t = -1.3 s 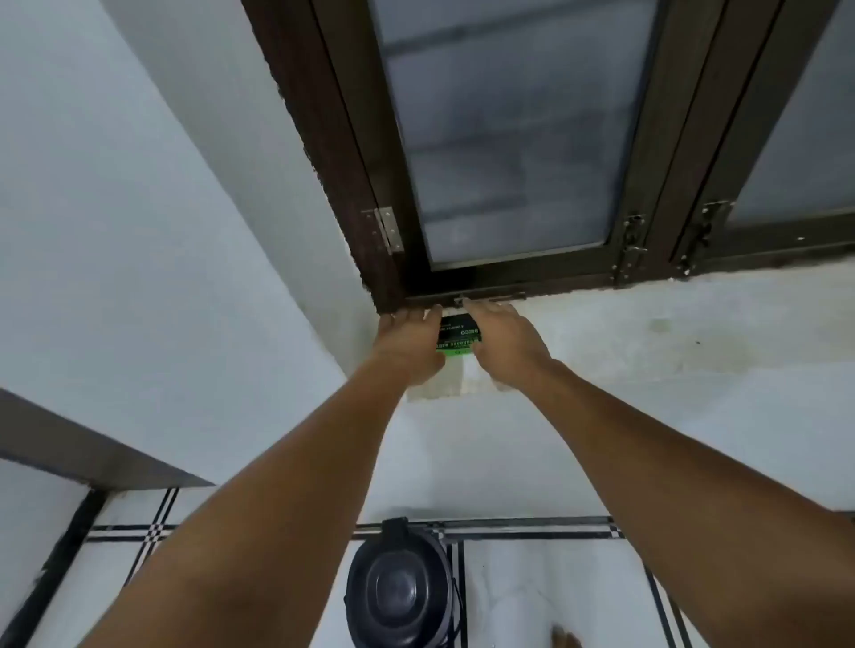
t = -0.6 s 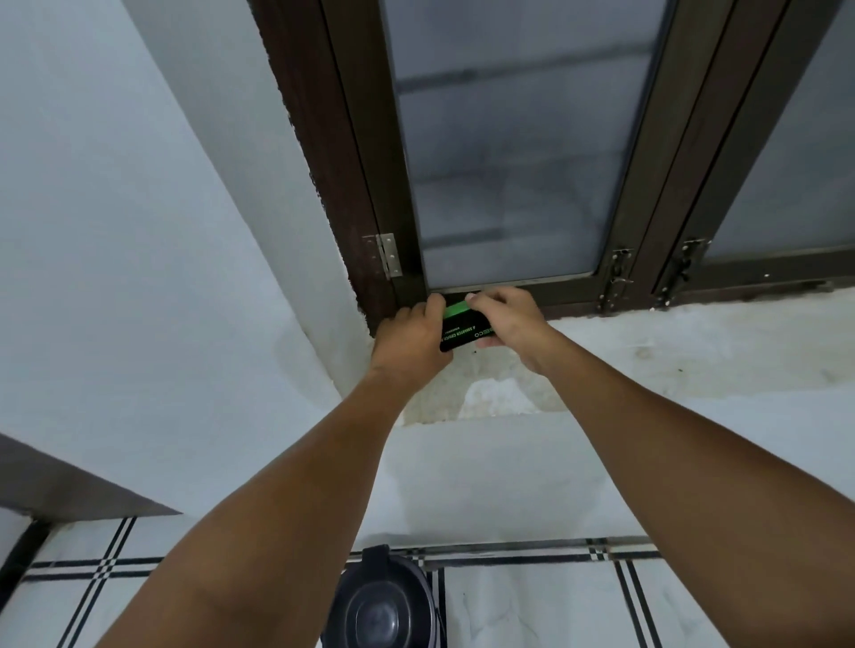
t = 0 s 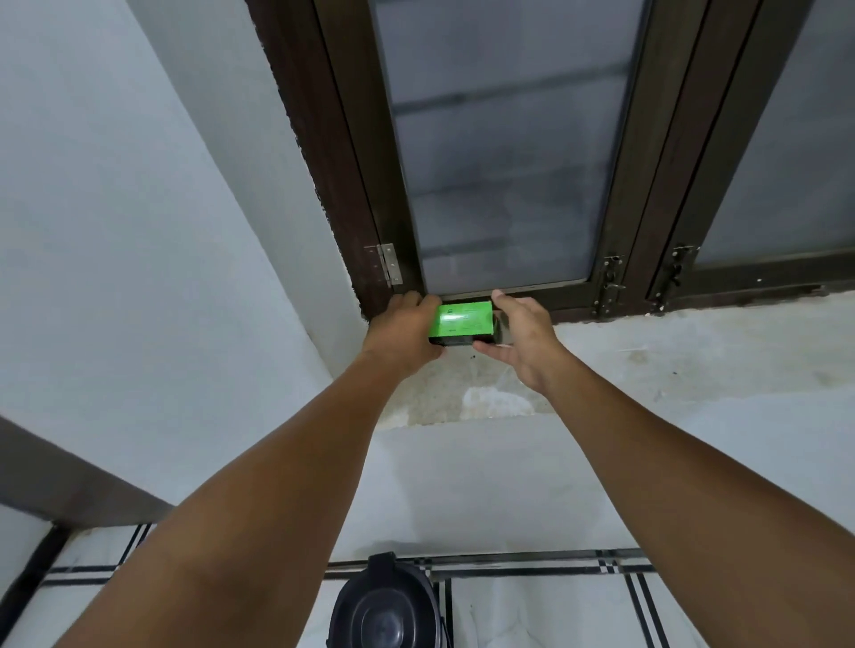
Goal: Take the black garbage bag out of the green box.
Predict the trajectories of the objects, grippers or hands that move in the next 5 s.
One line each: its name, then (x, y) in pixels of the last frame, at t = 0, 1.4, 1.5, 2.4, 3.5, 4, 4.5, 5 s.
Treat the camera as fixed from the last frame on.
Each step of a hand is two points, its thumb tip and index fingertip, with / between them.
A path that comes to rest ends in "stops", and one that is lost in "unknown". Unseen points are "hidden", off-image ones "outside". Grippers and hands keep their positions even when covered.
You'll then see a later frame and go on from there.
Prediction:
green and black box: (458, 322) (461, 352) (451, 370) stops
roll of black garbage bags: hidden (489, 321) (480, 318) (421, 325) (413, 328) (420, 336) (417, 330) (417, 329)
left hand: (439, 349)/(433, 305) (426, 374)/(436, 339) (438, 357)/(441, 331) (447, 303)/(446, 313) (434, 306)/(438, 318) (437, 304)/(441, 314) (440, 305)/(441, 313) (438, 295)/(440, 308)
right hand: (491, 297)/(493, 310) (504, 304)/(515, 320) (492, 304)/(505, 319) (481, 304)/(473, 292) (439, 318)/(461, 318) (479, 287)/(476, 291) (474, 307)/(481, 308) (490, 312)/(469, 300)

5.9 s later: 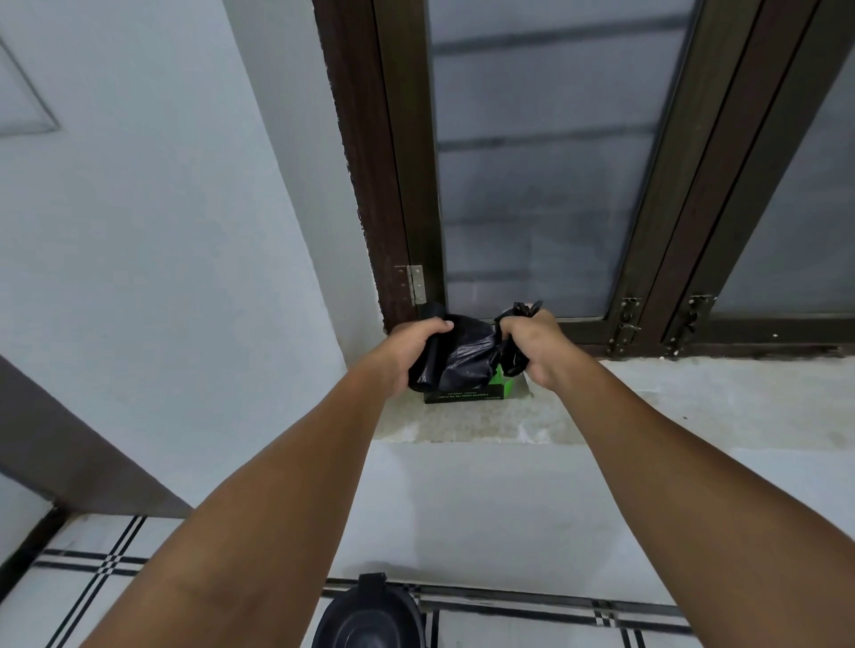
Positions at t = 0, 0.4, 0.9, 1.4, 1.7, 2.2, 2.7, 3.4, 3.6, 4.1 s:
roll of black garbage bags: (429, 350) (433, 348) (425, 357) (451, 348) (452, 352) (460, 348) (470, 341) (447, 330) stops
black garbage bag: (480, 350) (481, 351) (479, 354) (492, 357) (493, 360) (490, 345) (488, 336) (497, 355) (505, 367) (493, 350)
left hand: (454, 327)/(451, 338) (449, 318)/(454, 333) (463, 321)/(455, 335) (473, 324)/(466, 335) (466, 320)/(473, 339) (477, 292)/(464, 322) (474, 291)/(473, 318) (453, 266)/(430, 291) (464, 275)/(442, 300) (442, 279)/(467, 310)
right hand: (504, 340)/(505, 329) (479, 315)/(480, 324) (476, 321)/(485, 330) (485, 330)/(483, 334) (471, 327)/(478, 335) (486, 313)/(495, 322) (496, 309)/(501, 320) (462, 319)/(471, 339) (458, 343)/(468, 350) (482, 314)/(469, 324)

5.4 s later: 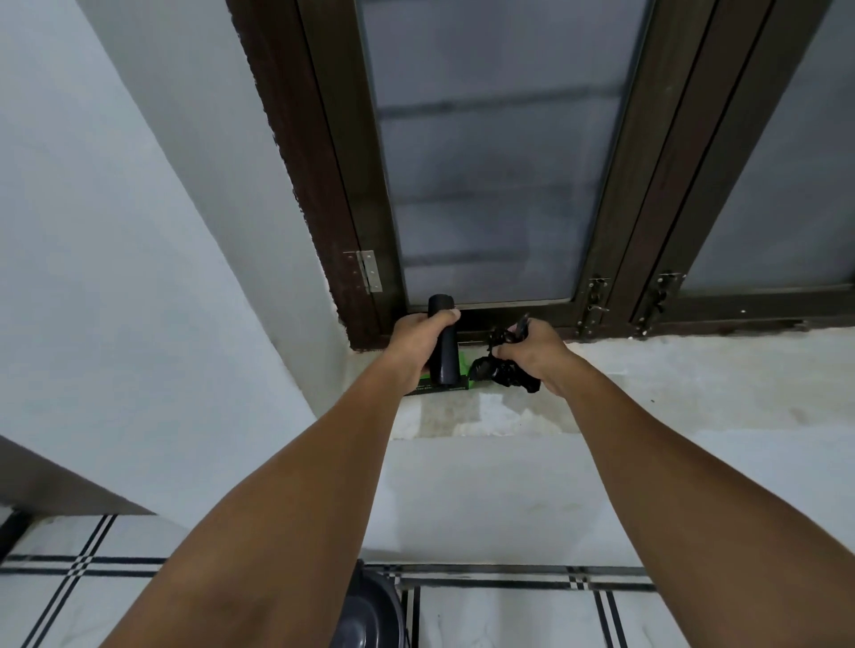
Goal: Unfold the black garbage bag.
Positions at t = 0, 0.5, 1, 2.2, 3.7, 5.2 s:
green and black box: (434, 378) (434, 378) (434, 378) (430, 329) (424, 321) (433, 361)
roll of black garbage bags: (444, 342) (460, 347) (449, 331) hidden hidden hidden
black garbage bag: (506, 365) (574, 352) (576, 367) (576, 367) (576, 367) (567, 370)
left hand: (460, 313)/(451, 324) (472, 320)/(461, 317) (427, 311)/(431, 311) (419, 359)/(406, 324) (420, 350)/(403, 317) (418, 361)/(410, 332)
right hand: (489, 352)/(504, 341) (505, 313)/(509, 302) (459, 322)/(465, 323) (461, 315)/(464, 316) (462, 300)/(460, 327) (504, 375)/(504, 348)

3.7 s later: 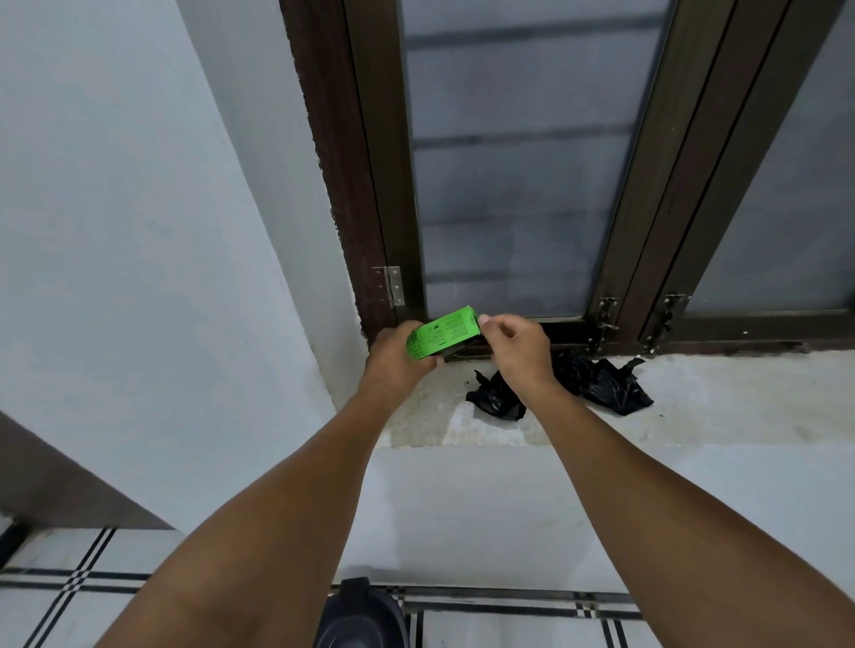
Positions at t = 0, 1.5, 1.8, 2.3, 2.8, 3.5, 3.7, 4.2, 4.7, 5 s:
green and black box: (444, 334) (450, 372) (437, 376) stops
black garbage bag: (577, 379) (581, 381) (546, 389) (509, 430) (357, 563) outside outside outside outside outside
left hand: (440, 360)/(424, 329) (437, 372)/(429, 344) (472, 382)/(471, 356) (489, 410)/(491, 419) (299, 436)/(319, 440) outside outside/(78, 634) outside (159, 619)/(175, 618) (170, 621)/(192, 616)
right hand: (483, 314)/(480, 339) (519, 387)/(519, 361) (548, 409)/(541, 396) (529, 388)/(527, 395) (409, 555)/(421, 562) outside outside outside outside/(298, 626) outside

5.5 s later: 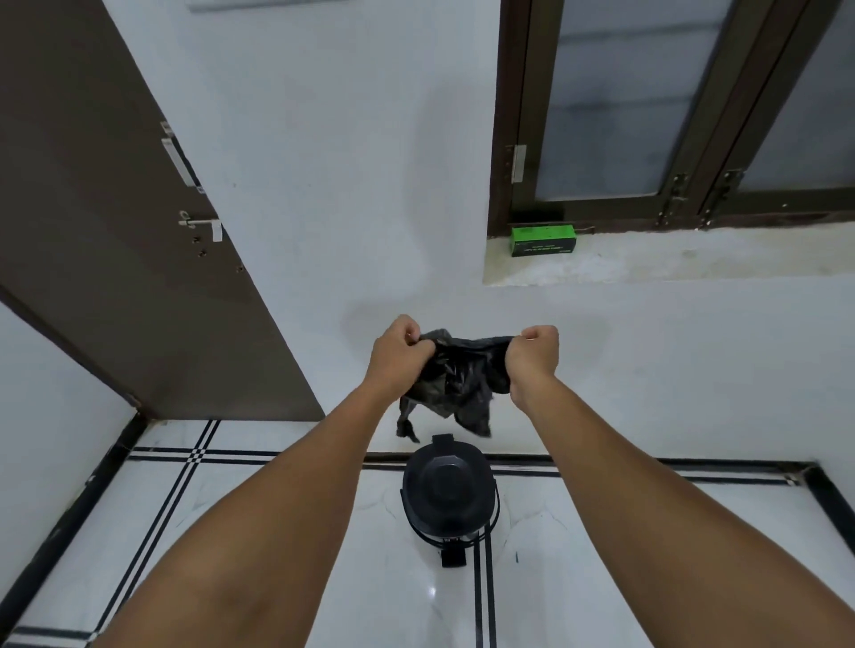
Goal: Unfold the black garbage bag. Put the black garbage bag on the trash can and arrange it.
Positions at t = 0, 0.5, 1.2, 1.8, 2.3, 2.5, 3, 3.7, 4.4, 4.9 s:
black garbage bag: (457, 377) (439, 394) (443, 399) (445, 383) (440, 368) (436, 368) (421, 381) (411, 398) (428, 436) (428, 447)
left hand: (424, 344)/(418, 343) (385, 356)/(388, 351) (386, 374)/(397, 364) (392, 339)/(387, 342) (354, 361)/(367, 285) (341, 359)/(347, 281) (350, 384)/(358, 377) (369, 403)/(364, 370) (395, 430)/(398, 419) (411, 491)/(407, 488)
right hand: (527, 353)/(519, 335) (486, 373)/(468, 374) (498, 390)/(488, 363) (473, 356)/(483, 364) (511, 383)/(513, 352) (521, 382)/(526, 358) (473, 382)/(495, 385) (451, 400)/(466, 396) (458, 420)/(460, 413) (469, 432)/(469, 436)

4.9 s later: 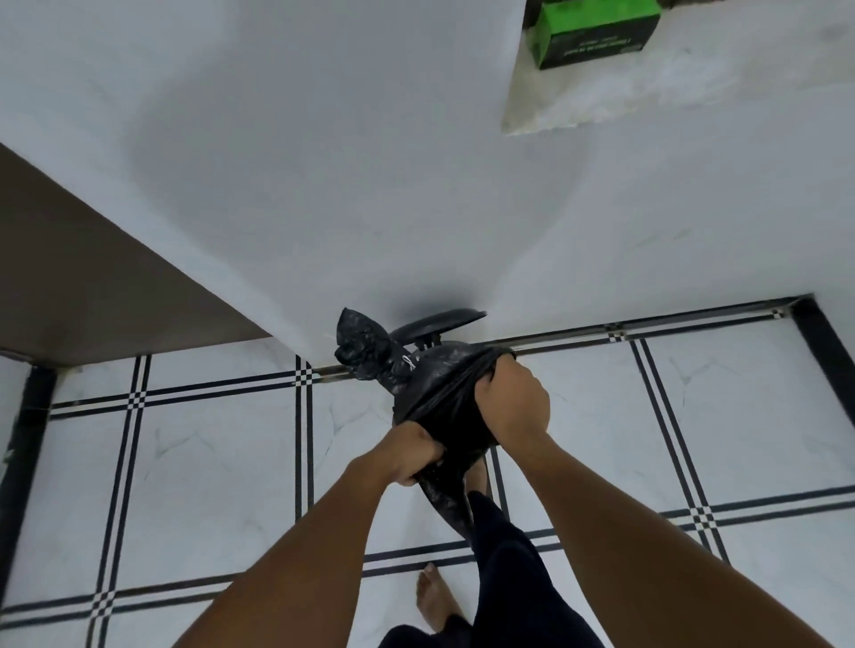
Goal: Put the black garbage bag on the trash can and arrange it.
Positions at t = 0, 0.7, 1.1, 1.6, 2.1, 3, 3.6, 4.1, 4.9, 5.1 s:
black garbage bag: (441, 401) (469, 452) (448, 429) (445, 409) (446, 408) (447, 404) (448, 400) (446, 393) stops
left hand: (428, 460)/(424, 463) (435, 463)/(435, 457) (409, 433)/(392, 407) (395, 437)/(380, 412) (400, 427)/(393, 419) (398, 432)/(384, 410) (400, 423)/(401, 417) (388, 394)/(391, 397) (409, 373)/(403, 368) (390, 366)/(391, 374)
right hand: (495, 373)/(497, 378) (501, 437)/(506, 438) (504, 425)/(505, 415) (508, 415)/(509, 401) (507, 404)/(505, 398) (509, 400)/(508, 388) (494, 357)/(498, 358) (462, 350)/(463, 340) (445, 362)/(453, 335) (450, 348)/(456, 329)

